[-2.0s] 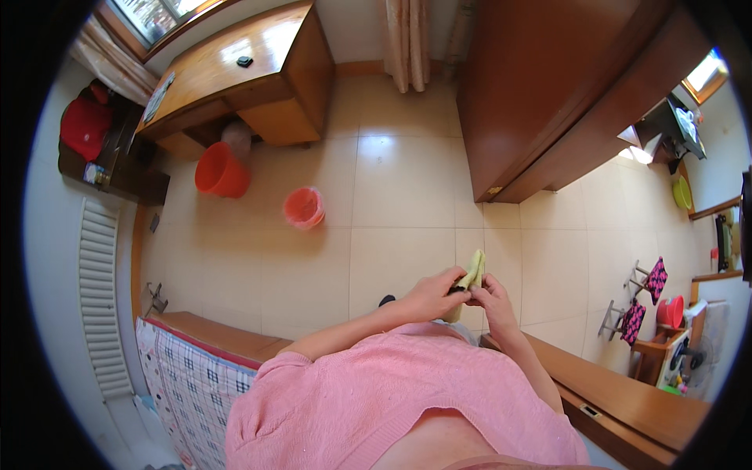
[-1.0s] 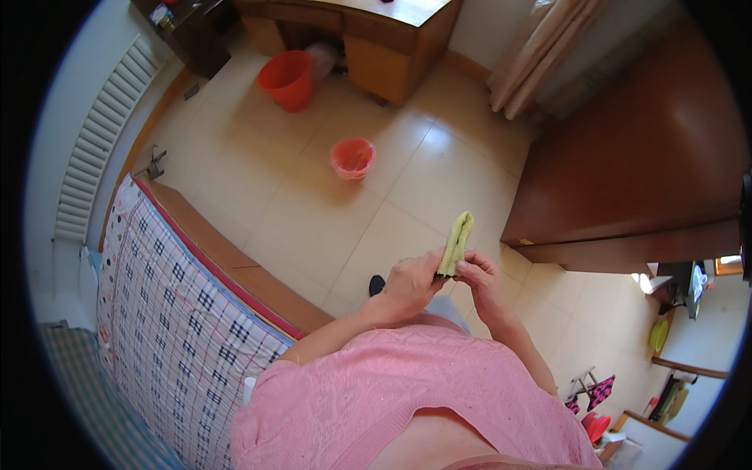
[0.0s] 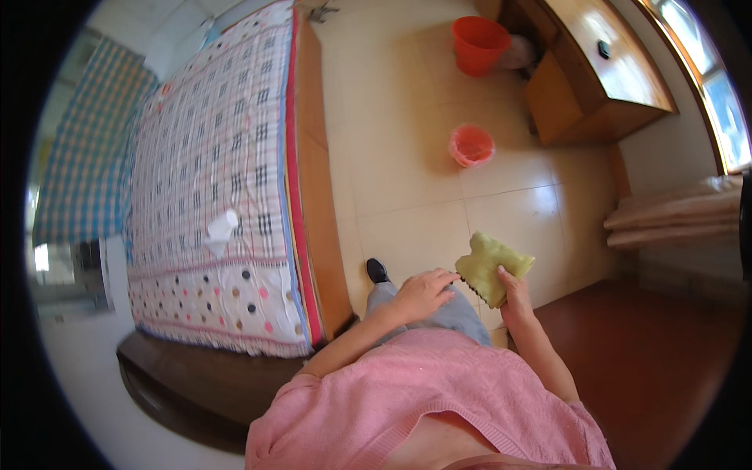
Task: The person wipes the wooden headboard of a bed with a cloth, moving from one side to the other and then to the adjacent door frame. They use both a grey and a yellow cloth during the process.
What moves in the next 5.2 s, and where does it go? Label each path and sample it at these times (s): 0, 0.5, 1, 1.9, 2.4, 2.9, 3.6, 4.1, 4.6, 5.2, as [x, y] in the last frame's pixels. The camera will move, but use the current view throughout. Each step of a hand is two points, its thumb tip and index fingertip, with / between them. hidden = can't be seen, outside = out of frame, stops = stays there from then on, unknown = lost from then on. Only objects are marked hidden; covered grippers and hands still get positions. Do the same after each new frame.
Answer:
yellow cloth with grey backing: [491, 268] [491, 292] [458, 360] [369, 429] [315, 407] [293, 434] [266, 420] [249, 416] [249, 379] [289, 367]
left hand: [452, 294]/[457, 277] [422, 343]/[421, 328] [323, 416]/[336, 414] outside outside outside unknown
right hand: [500, 267]/[497, 261] [503, 295]/[502, 282] [463, 360]/[460, 349] [370, 434]/[367, 426] [324, 415]/[313, 411] [297, 437]/[286, 433] [291, 431]/[270, 426] [273, 426]/[253, 421] [253, 393]/[251, 376] [289, 380]/[292, 368]

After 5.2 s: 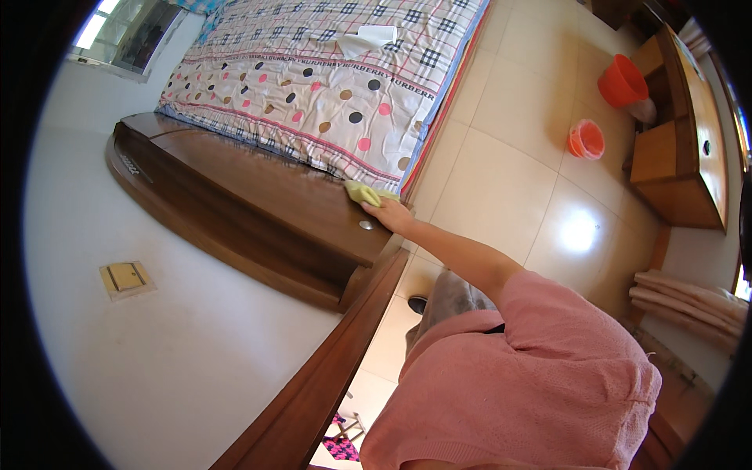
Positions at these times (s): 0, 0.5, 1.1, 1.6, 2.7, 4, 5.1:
yellow cloth with grey backing: [368, 194] [364, 237] [387, 262] [380, 265] [397, 234] [380, 238] [400, 241]
right hand: [361, 208]/[365, 200] [367, 278]/[369, 240] [367, 286]/[362, 278] [367, 284]/[366, 284] [379, 243]/[384, 230] [386, 261]/[375, 243] [392, 249]/[393, 237]

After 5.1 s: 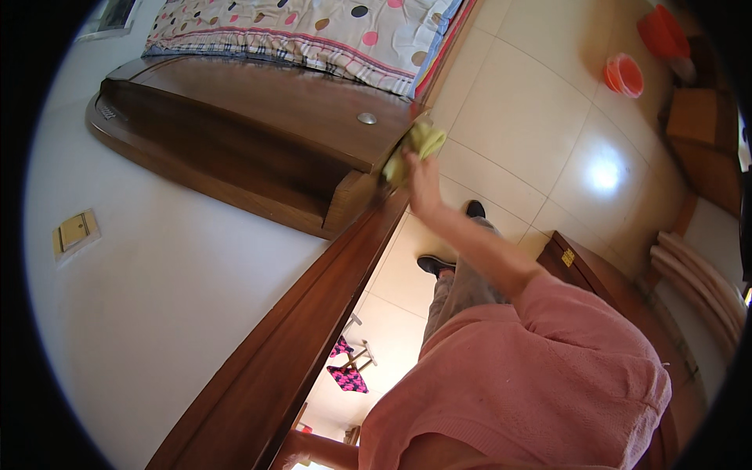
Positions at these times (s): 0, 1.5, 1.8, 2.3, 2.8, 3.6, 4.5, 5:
yellow cloth with grey backing: [415, 148] [482, 303] [486, 339] [467, 369] [435, 339] [425, 310] [466, 264] [482, 239]
folding stool with pink floral seat: [341, 343] [341, 343] [341, 343] [341, 343] [341, 343] [349, 320] [432, 299] [424, 285]
left hand: [239, 463]/[220, 451] [415, 356]/[411, 351] [426, 383]/[425, 385] [421, 389]/[422, 389] [345, 335]/[344, 329] [349, 327]/[350, 318] [434, 304]/[438, 292] [431, 295]/[434, 291]
right hand: [405, 157]/[407, 143] [490, 308]/[486, 301] [488, 344]/[489, 338] [476, 371]/[472, 368] [436, 347]/[435, 344] [427, 314]/[427, 313] [466, 268]/[463, 265] [485, 241]/[482, 235]

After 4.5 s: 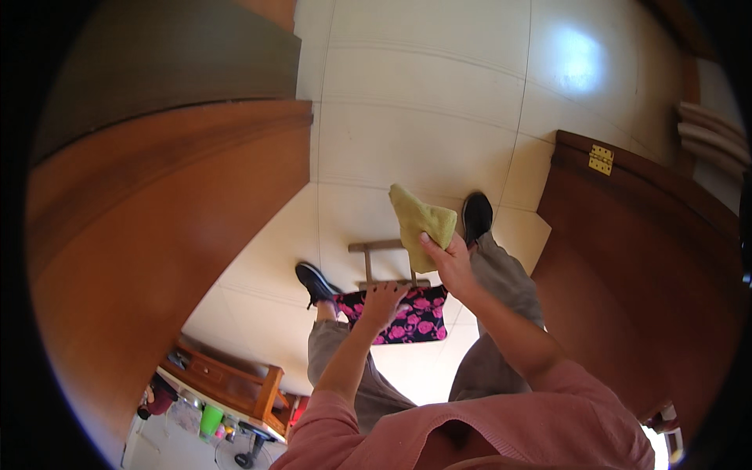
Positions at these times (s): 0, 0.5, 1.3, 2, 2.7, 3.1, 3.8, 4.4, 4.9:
yellow cloth with grey backing: [422, 227] [416, 155] [406, 247] [455, 233] [279, 304] [105, 304] [114, 330] hidden [93, 203]
folding stool with pink floral seat: [394, 305] [376, 280] [392, 328] hidden hidden hidden hidden hidden hidden
left hand: [408, 308]/[407, 286] [400, 293]/[403, 285] [324, 258]/[363, 211] [458, 284]/[457, 260] [317, 258]/[305, 253] [320, 309]/[314, 304] unknown
right hand: [422, 235]/[417, 230] [424, 153]/[414, 146] [428, 240]/[398, 213] [478, 198]/[482, 187] [287, 319]/[272, 276] [141, 322]/[108, 298] [136, 346]/[104, 315] unknown

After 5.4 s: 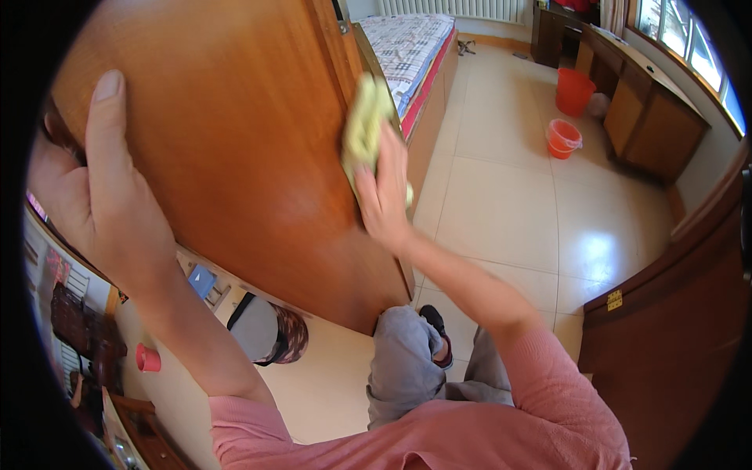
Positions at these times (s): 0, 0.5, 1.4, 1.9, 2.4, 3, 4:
yellow cloth with grey backing: [370, 132] outside hidden hidden hidden hidden outside
right hand: [359, 168]/[373, 121] outside unknown

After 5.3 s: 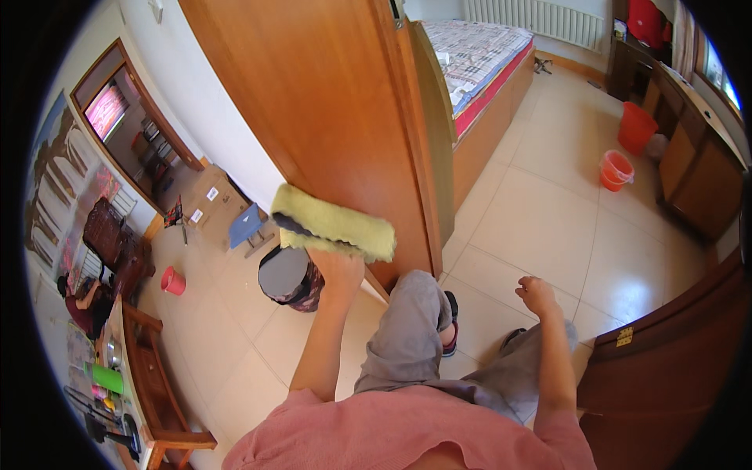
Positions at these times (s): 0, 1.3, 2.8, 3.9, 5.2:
yellow cloth with grey backing: [333, 224] [324, 159] [415, 127] [423, 238] [416, 220]
left hand: [356, 232]/[332, 212] [325, 173]/[311, 141] [420, 128]/[431, 109] [431, 237]/[431, 236] [410, 244]/[419, 232]
right hand: [517, 291]/[521, 285] [502, 293]/[506, 286] [510, 291]/[514, 285] [468, 283]/[469, 279] [453, 282]/[450, 273]

